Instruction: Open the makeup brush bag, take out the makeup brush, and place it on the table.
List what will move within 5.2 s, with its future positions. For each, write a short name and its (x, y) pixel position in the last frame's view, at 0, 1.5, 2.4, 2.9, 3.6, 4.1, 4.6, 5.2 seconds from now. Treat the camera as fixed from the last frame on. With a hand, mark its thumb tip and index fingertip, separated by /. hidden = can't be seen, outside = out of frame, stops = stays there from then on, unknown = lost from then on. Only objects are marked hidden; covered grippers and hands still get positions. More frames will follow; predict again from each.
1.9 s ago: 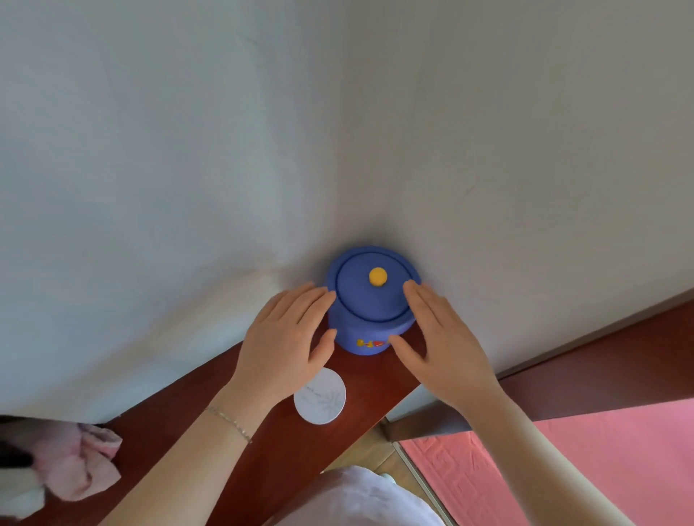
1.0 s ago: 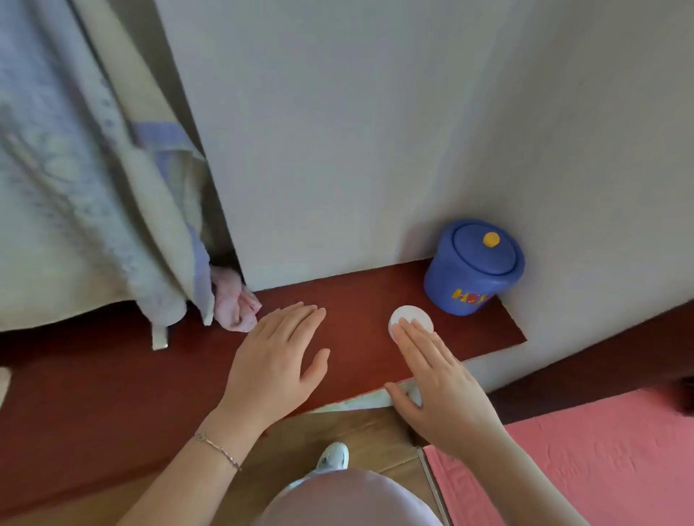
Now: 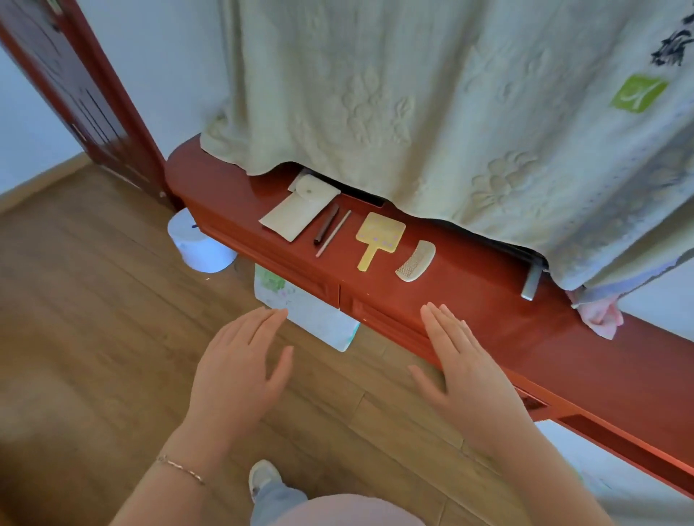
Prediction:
cream makeup brush pouch: (300, 207) (300, 207) (280, 199) (274, 203) (267, 206) (258, 208) (242, 211) (265, 208)
makeup brush in clear sleeve: hidden hidden hidden hidden hidden (252, 97) (278, 147) (259, 126)
left hand: (287, 346)/(281, 317) (285, 206)/(288, 194) (285, 188)/(283, 179) (277, 198)/(280, 191) (270, 194)/(276, 190) (259, 196)/(265, 193) (240, 199)/(241, 198) (266, 196)/(266, 190)
right hand: (414, 363)/(422, 301) (314, 201)/(314, 174) (294, 174)/(295, 174) (330, 149)/(325, 159) (288, 179)/(309, 180) (307, 168)/(307, 164) (329, 179)/(330, 182) (291, 180)/(299, 180)

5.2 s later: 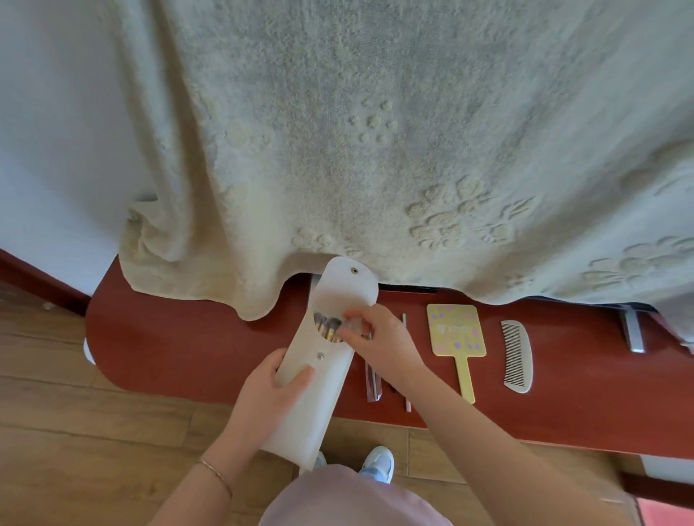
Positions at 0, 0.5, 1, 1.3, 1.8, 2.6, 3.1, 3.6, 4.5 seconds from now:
cream makeup brush pouch: (314, 383) (301, 394) (264, 394) (280, 386) (288, 392) (291, 403) (293, 399) (307, 375) (381, 334)
makeup brush in clear sleeve: (349, 329) (354, 320) (345, 358) (399, 355) stops
left hand: (312, 367)/(307, 357) (301, 377)/(296, 367) (272, 376)/(263, 370) (286, 367)/(279, 359) (290, 368)/(292, 356) (278, 360)/(293, 360) (311, 340)/(311, 346) (319, 332)/(321, 329) (353, 322)/(327, 304)
right hand: (338, 328)/(343, 316) (379, 283)/(384, 288) (357, 299)/(359, 298) (367, 296)/(366, 290) (347, 293)/(348, 286) (324, 357)/(312, 340) (325, 360)/(310, 334) (335, 359)/(321, 331) (398, 346)/(408, 338)

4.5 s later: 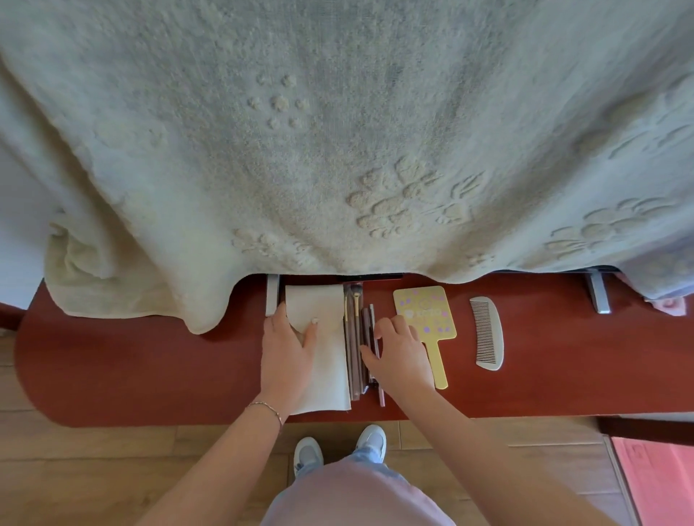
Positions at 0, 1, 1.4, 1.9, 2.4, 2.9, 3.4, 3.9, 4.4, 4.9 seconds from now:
cream makeup brush pouch: (322, 349) (302, 371) stops
dark brown makeup pen: (368, 331) (379, 330) (371, 355) (377, 345) (404, 384) (374, 355) stops
short dark brown pen cap: hidden hidden hidden hidden (296, 280) (347, 291) (356, 298) (360, 308) stops
thin pale pink makeup pencil: (374, 334) (374, 334) (374, 334) (374, 334) (374, 334) (374, 334) (374, 334) (392, 340) (386, 377) (410, 384)
left hand: (315, 321)/(287, 304) (350, 370)/(353, 349) (362, 314)/(378, 309) (358, 300)/(365, 304) (288, 264)/(297, 270) (361, 292)/(354, 288) (363, 297)/(359, 290) (350, 305)/(355, 299) (381, 305)/(392, 310) (358, 277)/(368, 286)
right hand: (365, 339)/(375, 329) (381, 339)/(390, 341) (368, 346)/(365, 356) (378, 337)/(373, 357) (402, 372)/(388, 390) (368, 351)/(382, 357) (365, 342)/(385, 346) (408, 353)/(413, 356) (383, 353)/(381, 374) (401, 352)/(399, 376)

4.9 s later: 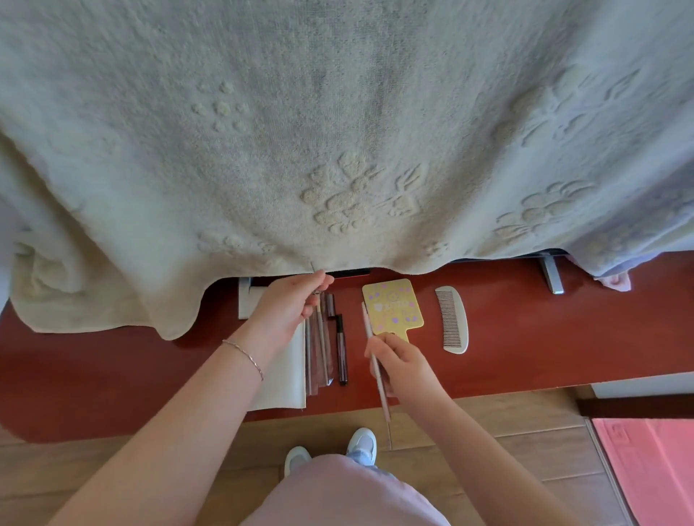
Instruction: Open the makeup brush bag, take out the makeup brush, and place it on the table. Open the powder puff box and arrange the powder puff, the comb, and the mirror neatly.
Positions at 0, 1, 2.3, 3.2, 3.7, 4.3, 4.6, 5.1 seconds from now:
thin pale pink makeup pencil: (376, 369) (365, 352) stops
small pale pink pencil cap: (314, 269) hidden (337, 299) stops
left hand: (323, 273)/(333, 280) (356, 293)/(339, 300) (570, 400)/(564, 386) outside outside outside outside outside
right hand: (367, 339)/(365, 362) (357, 329)/(369, 338) (635, 477)/(638, 454) outside outside outside outside outside

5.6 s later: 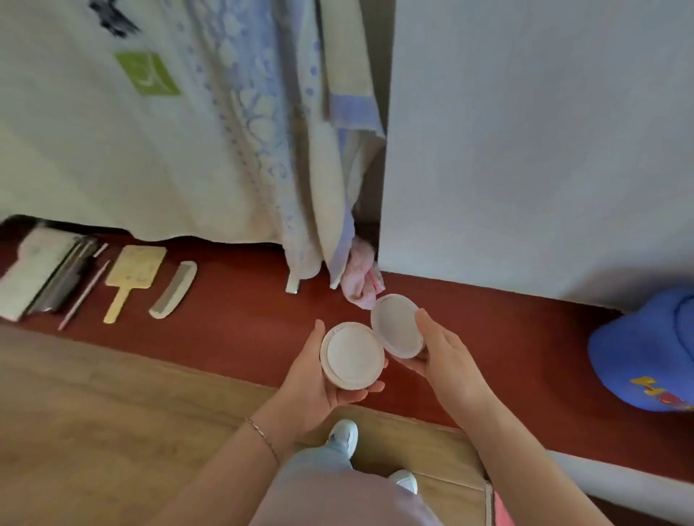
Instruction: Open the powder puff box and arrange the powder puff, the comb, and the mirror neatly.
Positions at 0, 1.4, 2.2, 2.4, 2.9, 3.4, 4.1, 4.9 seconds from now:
round white powder puff box: (352, 356) (241, 310) (241, 310) (241, 310) (241, 310) (241, 310) (241, 310) (248, 311)
yellow hand mirror: (136, 268) (136, 268) (135, 268) (141, 269) (160, 277) (183, 279) (179, 279) (187, 274)
cream hair comb: (173, 290) (173, 290) (173, 288) (180, 289) (212, 298) (222, 297) (212, 293) (210, 291)
left hand: (325, 323)/(371, 340) (205, 310)/(220, 307) (121, 329)/(137, 298) (109, 324)/(125, 299) (139, 331)/(154, 314) (157, 337)/(175, 316) (151, 334)/(178, 318) (169, 335)/(185, 314)
right hand: (412, 309)/(394, 310) (266, 269)/(262, 269) (164, 321)/(170, 293) (164, 323)/(178, 299) (195, 334)/(214, 308) (212, 332)/(226, 305) (209, 325)/(222, 298) (230, 319)/(268, 299)

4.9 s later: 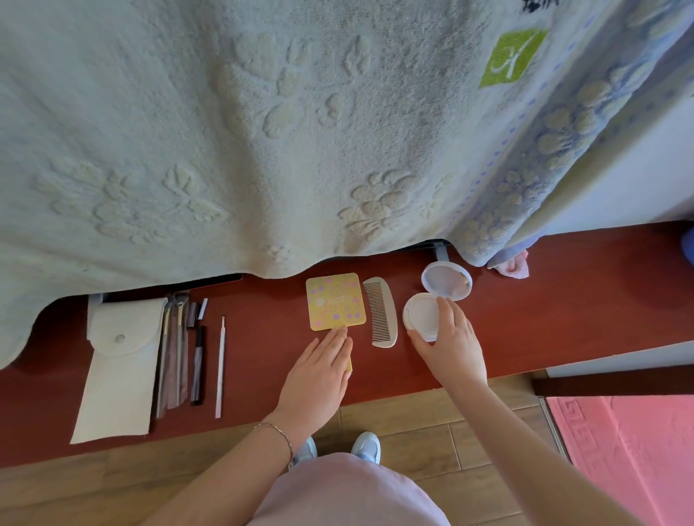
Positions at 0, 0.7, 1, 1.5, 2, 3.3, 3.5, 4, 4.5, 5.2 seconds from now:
dark brown makeup pen: (197, 364) (197, 364) (197, 364) (197, 364) (197, 364) (197, 364) (197, 364) (197, 364) (196, 347) (251, 349)
thin pale pink makeup pencil: (220, 368) (220, 368) (215, 357) (251, 365) (288, 358) (267, 371) stops
small pale pink pencil cap: (203, 309) (203, 309) (203, 309) (203, 309) (203, 309) (204, 313) (213, 316) (283, 296) (294, 297) (290, 296)
left hand: (349, 371)/(348, 345) (246, 423)/(237, 377) (223, 428)/(218, 387) (254, 414)/(247, 381) (292, 402)/(288, 371) (226, 417)/(227, 390) (231, 416)/(232, 389) (275, 405)/(278, 377) (215, 390)/(208, 362) (266, 393)/(261, 363)
right hand: (411, 330)/(439, 298) (253, 366)/(244, 353) (221, 334)/(238, 337) (258, 329)/(269, 332) (296, 324)/(307, 330) (211, 302)/(201, 303) (224, 310)/(216, 315) (295, 288)/(282, 295) (306, 289)/(288, 295) (299, 287)/(280, 279)

